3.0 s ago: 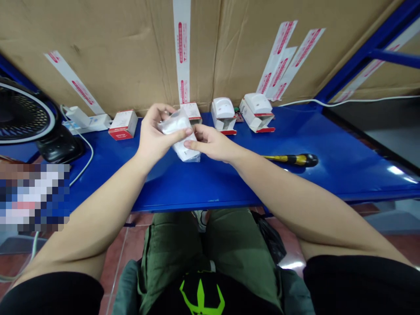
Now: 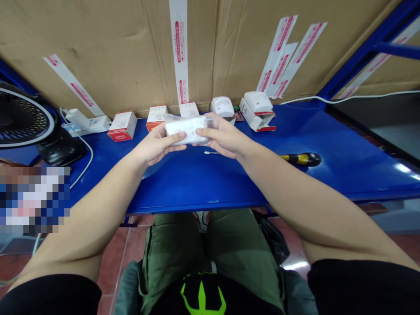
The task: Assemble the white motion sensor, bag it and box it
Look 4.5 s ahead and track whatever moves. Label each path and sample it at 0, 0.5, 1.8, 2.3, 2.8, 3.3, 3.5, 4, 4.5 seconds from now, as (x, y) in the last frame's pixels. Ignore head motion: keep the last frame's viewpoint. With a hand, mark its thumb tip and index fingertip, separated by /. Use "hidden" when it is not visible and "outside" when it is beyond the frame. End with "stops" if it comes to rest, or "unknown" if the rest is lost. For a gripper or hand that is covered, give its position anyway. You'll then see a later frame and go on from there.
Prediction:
white motion sensor in clear plastic bag: (188, 131) (183, 128) (199, 121) (198, 127) (195, 133) hidden hidden hidden hidden
left hand: (189, 136)/(186, 127) (186, 135)/(178, 122) (188, 150)/(187, 125) (187, 146)/(189, 133) (184, 147)/(181, 138) (184, 146)/(182, 137) (181, 142)/(183, 132) (181, 143)/(189, 132) (178, 139)/(185, 129)
right hand: (190, 132)/(200, 121) (188, 141)/(193, 124) (201, 132)/(201, 118) (205, 134)/(199, 123) (199, 137)/(189, 132) (192, 126)/(184, 120) (190, 122)/(183, 118) (194, 126)/(185, 125) (190, 129)/(184, 132)

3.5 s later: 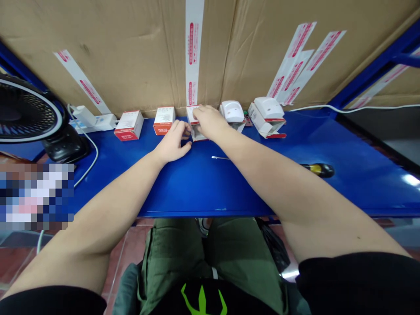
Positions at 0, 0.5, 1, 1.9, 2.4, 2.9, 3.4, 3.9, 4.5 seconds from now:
left hand: (188, 145)/(190, 135) (188, 145)/(197, 134) (185, 141)/(192, 131) (185, 143)/(189, 132) (184, 144)/(192, 135) (181, 134)/(187, 130) (181, 132)/(188, 130) (183, 140)/(191, 133) (184, 144)/(193, 132)
right hand: (198, 124)/(190, 120) (202, 129)/(192, 127) (198, 131)/(190, 135) (201, 132)/(188, 130) (198, 131)/(190, 131) (203, 126)/(192, 126) (196, 131)/(193, 131) (197, 127)/(191, 128) (202, 127)/(193, 126)

